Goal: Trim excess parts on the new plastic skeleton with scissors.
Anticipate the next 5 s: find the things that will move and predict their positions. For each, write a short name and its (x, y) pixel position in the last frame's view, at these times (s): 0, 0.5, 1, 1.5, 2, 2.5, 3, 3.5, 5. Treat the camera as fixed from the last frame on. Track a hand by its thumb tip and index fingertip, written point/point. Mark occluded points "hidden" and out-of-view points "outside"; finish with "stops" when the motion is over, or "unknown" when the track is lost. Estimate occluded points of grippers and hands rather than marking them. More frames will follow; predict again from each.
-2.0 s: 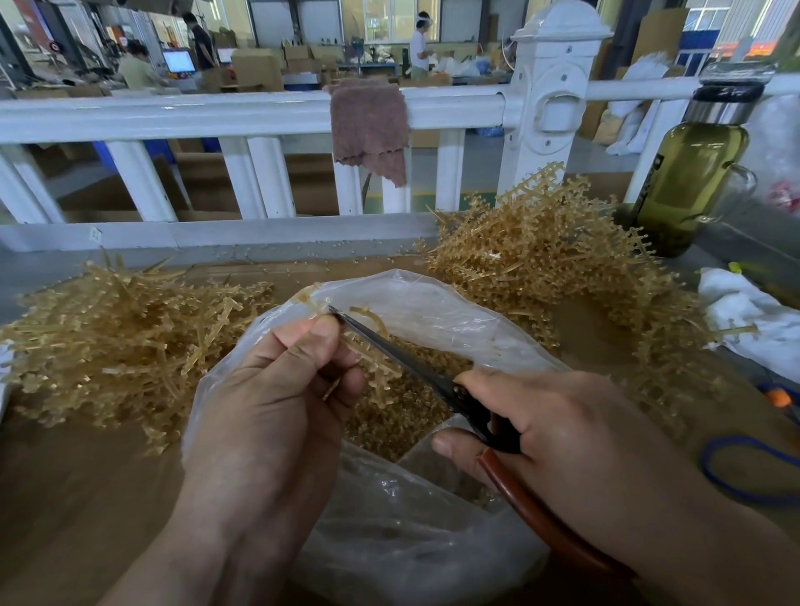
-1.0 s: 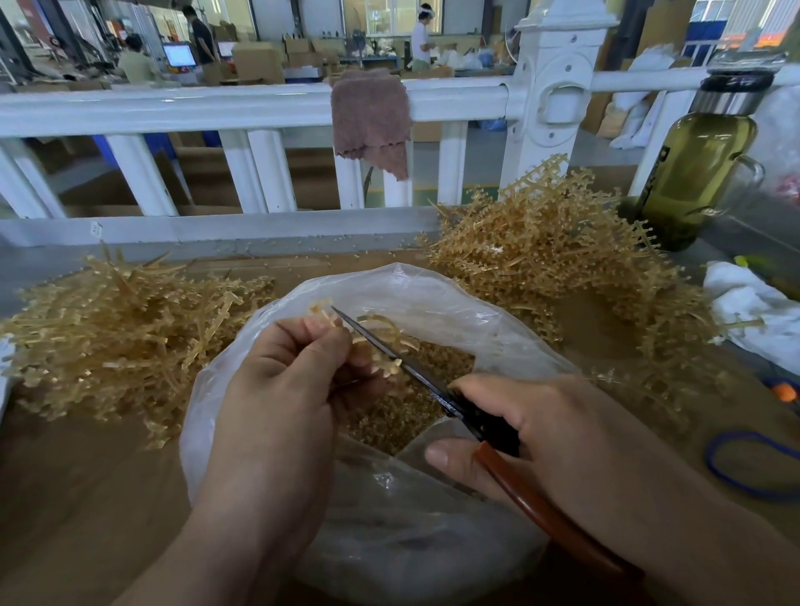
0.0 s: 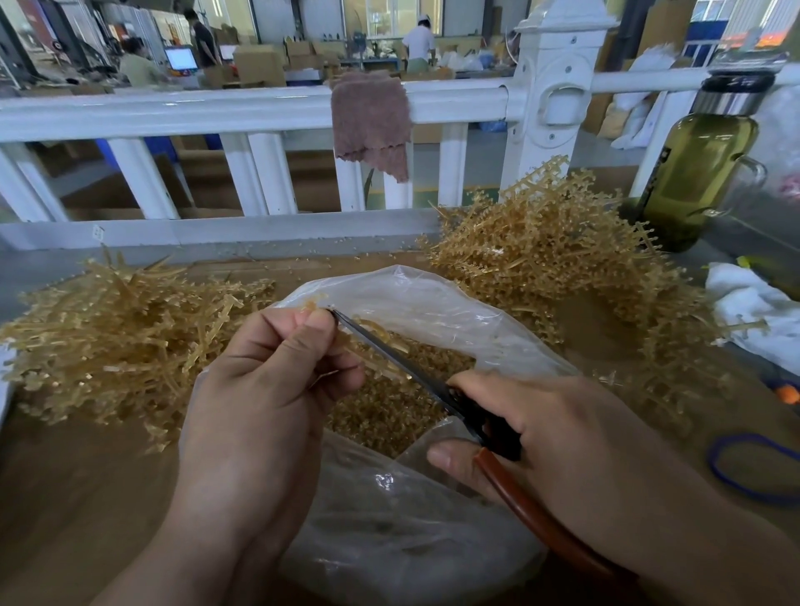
amber plastic skeleton: (356, 340) (364, 341) (363, 346) (355, 344) (361, 351) (363, 351) (371, 354) (367, 357) (376, 369)
left hand: (326, 320)/(327, 342) (335, 323)/(345, 345) (338, 329)/(347, 349) (317, 310)/(331, 329) (317, 314)/(324, 330) (327, 317)/(327, 332) (335, 319)/(339, 339) (327, 318)/(334, 332) (336, 329)/(348, 345)
right hand: (439, 459)/(463, 423) (438, 447)/(482, 431) (436, 448)/(502, 449) (426, 449)/(496, 447) (429, 448)/(463, 424) (438, 446)/(458, 413) (445, 438)/(488, 434) (434, 447)/(469, 425) (428, 445)/(484, 448)

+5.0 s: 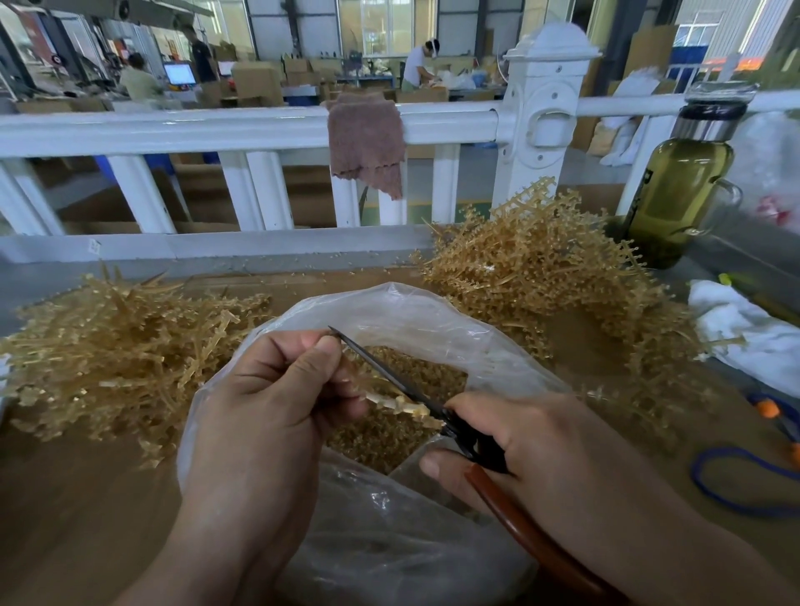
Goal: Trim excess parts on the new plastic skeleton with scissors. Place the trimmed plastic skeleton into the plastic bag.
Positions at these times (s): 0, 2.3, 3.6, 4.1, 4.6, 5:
red-handled scissors: (460, 431) (536, 361) (559, 438) stops
amber plastic skeleton: hidden hidden hidden (529, 309) (652, 109) (410, 301)
left hand: (332, 346)/(343, 362) (212, 295)/(214, 272) (353, 403)/(345, 376) unknown
right hand: (420, 460)/(474, 462) (467, 415)/(475, 369) (508, 339)/(517, 309) (541, 316)/(536, 322) (648, 153)/(636, 126) (493, 336)/(486, 306)

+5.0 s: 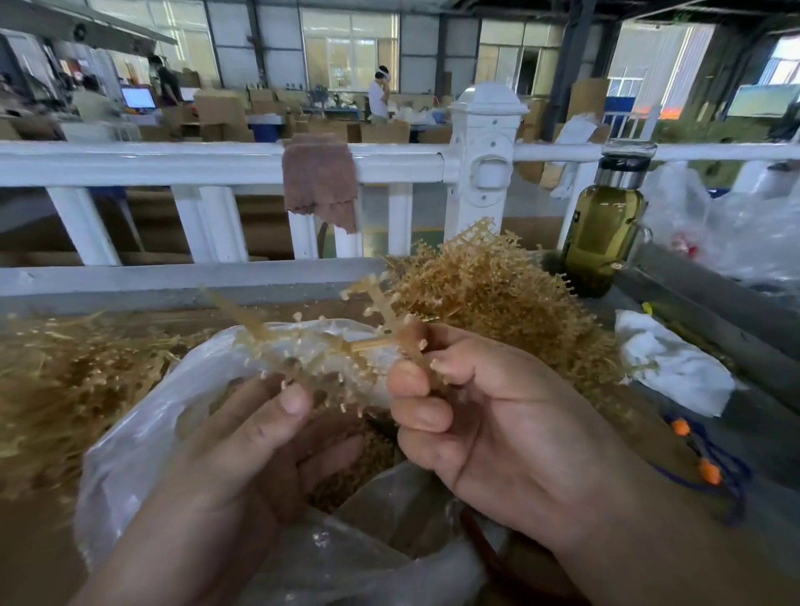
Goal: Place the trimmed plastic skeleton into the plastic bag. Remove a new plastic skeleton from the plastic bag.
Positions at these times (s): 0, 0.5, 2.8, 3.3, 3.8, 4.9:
amber plastic skeleton: (335, 347) (345, 418) (348, 469) (353, 458) (313, 421) (262, 397)
left hand: (317, 425)/(333, 366) (310, 397)/(342, 419) unknown
right hand: (415, 377)/(404, 351) (397, 373)/(363, 414) (398, 425)/(383, 393) (363, 440)/(364, 429) (398, 425)/(400, 391) (458, 522)/(452, 446)

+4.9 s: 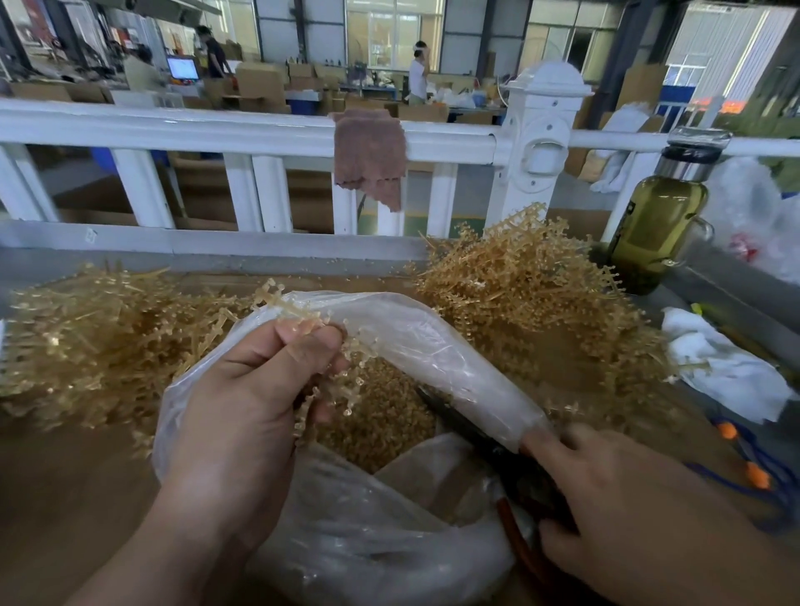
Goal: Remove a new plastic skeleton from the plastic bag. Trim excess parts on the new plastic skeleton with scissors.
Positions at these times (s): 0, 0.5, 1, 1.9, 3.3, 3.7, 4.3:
red-handled scissors: (515, 472) (574, 401) (484, 396) (492, 430) hidden (508, 428) (505, 432)
amber plastic skeleton: (328, 356) (329, 360) (333, 363) (364, 382) (373, 381) (371, 380) (377, 385)
left hand: (334, 338)/(331, 351) (327, 333)/(323, 351) (360, 353)/(328, 353) (370, 381)/(376, 370) (408, 387)/(380, 373) (371, 371)/(365, 369) (393, 379)/(386, 377)
right hand: (499, 494)/(494, 424) outside/(570, 415) (252, 462)/(304, 410) (490, 490)/(459, 410) unknown

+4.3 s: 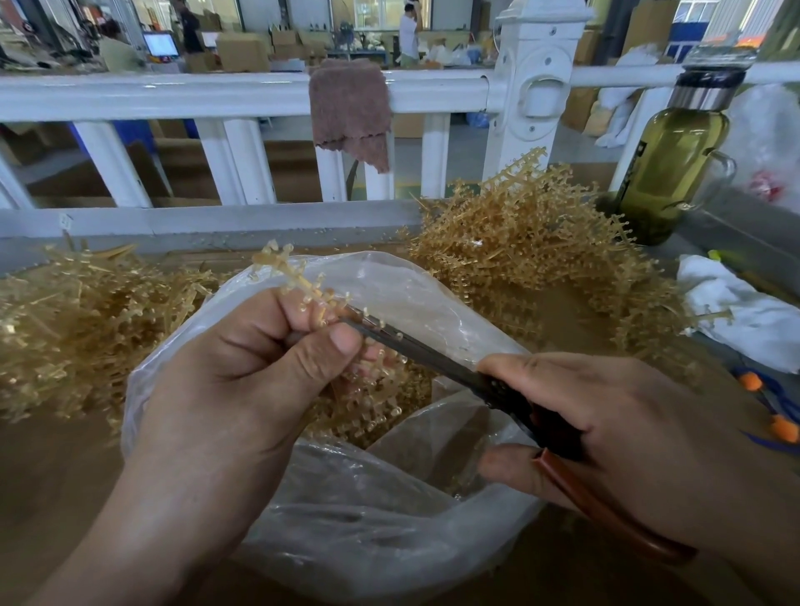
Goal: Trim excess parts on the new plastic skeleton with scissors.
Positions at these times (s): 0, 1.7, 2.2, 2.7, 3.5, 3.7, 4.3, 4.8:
red-handled scissors: (502, 395) hidden (499, 396) (499, 397) (498, 400) (499, 399) (494, 398) (490, 406)
left hand: (368, 342)/(361, 340) (352, 335)/(347, 337) (340, 328)/(344, 340) (341, 326)/(336, 332) (337, 329)/(336, 330) (340, 328)/(339, 332) (338, 333)/(345, 332) (339, 339)/(346, 338)

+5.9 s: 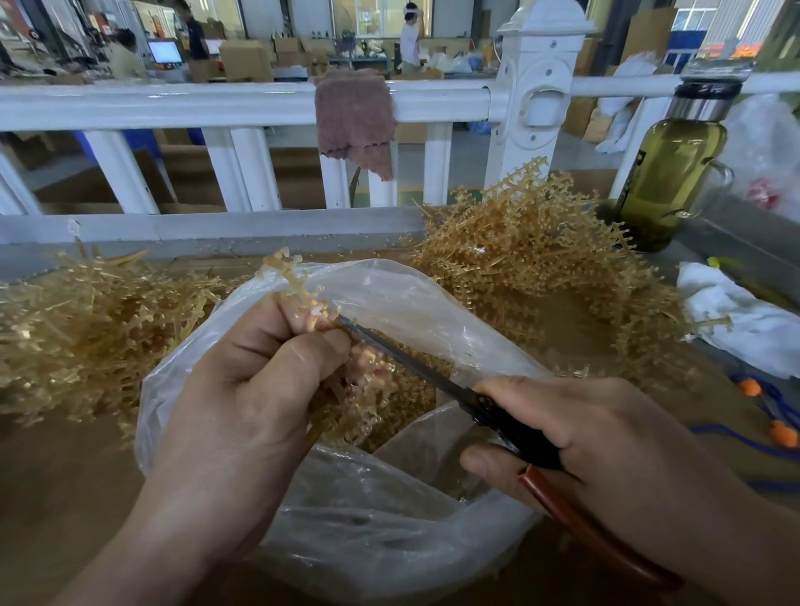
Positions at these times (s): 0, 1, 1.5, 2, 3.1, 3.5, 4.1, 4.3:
red-handled scissors: (485, 410) (489, 401) (486, 407) (476, 424) (486, 401) stops
amber plastic skeleton: (352, 360) (361, 358) (359, 366) (353, 389) (351, 368) (358, 369) (356, 375) (357, 376)
left hand: (349, 334)/(355, 343) (351, 332)/(333, 347) (341, 332)/(336, 352) (351, 343)/(347, 378) (325, 327)/(329, 331) (337, 326)/(342, 340) (341, 334)/(345, 345) (336, 332)/(345, 347)
right hand: (466, 453)/(484, 438) (462, 445)/(463, 399) (463, 450)/(471, 428) (453, 463)/(487, 468) (463, 459)/(451, 393) (464, 452)/(452, 388) (467, 443)/(462, 395) (473, 440)/(470, 407)

